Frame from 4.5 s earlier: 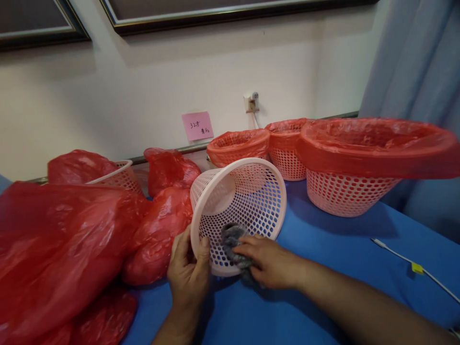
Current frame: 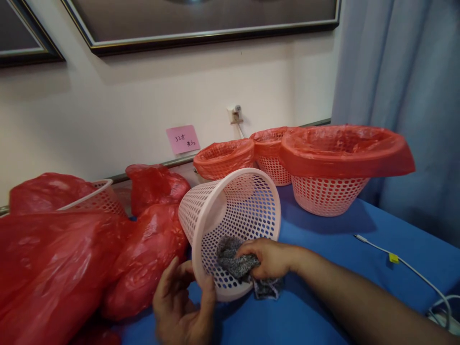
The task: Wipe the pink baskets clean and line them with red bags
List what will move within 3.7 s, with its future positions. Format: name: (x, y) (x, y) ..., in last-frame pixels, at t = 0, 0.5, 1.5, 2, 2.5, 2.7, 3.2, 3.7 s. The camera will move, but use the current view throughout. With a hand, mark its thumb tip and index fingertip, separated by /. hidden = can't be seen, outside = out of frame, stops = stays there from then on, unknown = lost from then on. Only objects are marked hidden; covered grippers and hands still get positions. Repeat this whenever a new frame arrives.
pink perforated plastic basket: (229, 228) (230, 221) (226, 239) (227, 239) (233, 236) (230, 237) (230, 238) (230, 243)
gray cleaning cloth: (239, 262) (257, 193) (238, 240) (244, 230) (215, 235) (223, 234) (212, 244) (221, 217)
left hand: (208, 274)/(177, 259) (228, 269)/(205, 243) (198, 279)/(190, 262) (197, 281)/(188, 261) (198, 277)/(188, 256) (196, 277)/(185, 259) (195, 274)/(189, 257) (178, 267)/(171, 256)
right hand: (255, 277)/(233, 264) (271, 216)/(253, 204) (255, 249)/(237, 244) (258, 234)/(245, 226) (215, 223)/(210, 214) (229, 247)/(220, 246) (219, 253)/(209, 246) (233, 207)/(228, 191)

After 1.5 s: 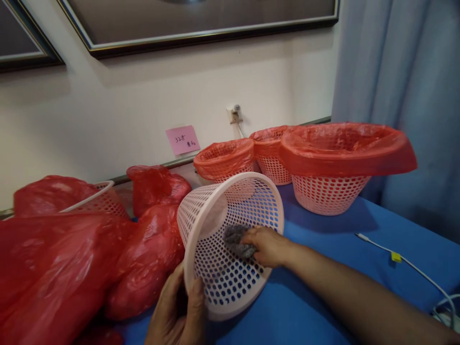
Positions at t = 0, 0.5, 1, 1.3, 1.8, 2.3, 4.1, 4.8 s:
gray cleaning cloth: (238, 241) (244, 230) (215, 236) (223, 235) (212, 245) (221, 217) hidden hidden
left hand: (197, 280)/(189, 263) (197, 283)/(187, 262) (198, 278)/(188, 258) (195, 279)/(185, 260) (195, 276)/(188, 258) (178, 269)/(170, 257) (183, 273)/(181, 257) (184, 272)/(182, 257)
right hand: (255, 249)/(237, 245) (258, 234)/(245, 226) (215, 224)/(209, 215) (229, 248)/(221, 246) (219, 253)/(209, 246) (232, 207)/(228, 191) (208, 221)/(205, 209) unknown

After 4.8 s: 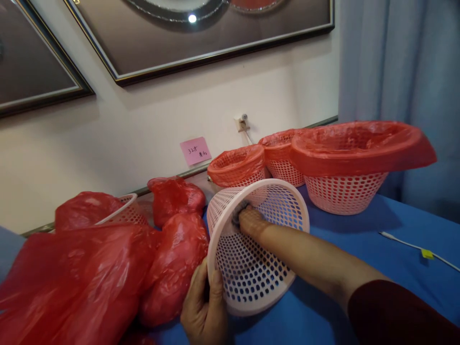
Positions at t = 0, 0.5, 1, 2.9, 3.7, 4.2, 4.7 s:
pink perforated plastic basket: (254, 242) (257, 242) (265, 244) (249, 233) (242, 235) hidden hidden
gray cleaning cloth: hidden (249, 214) hidden (209, 241) (282, 221) (217, 261) (268, 276)

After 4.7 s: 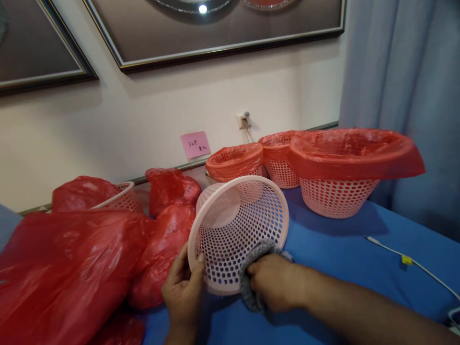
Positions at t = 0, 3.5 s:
gray cleaning cloth: (254, 271) (265, 241)
right hand: (262, 298)/(265, 298) (267, 237)/(258, 219)

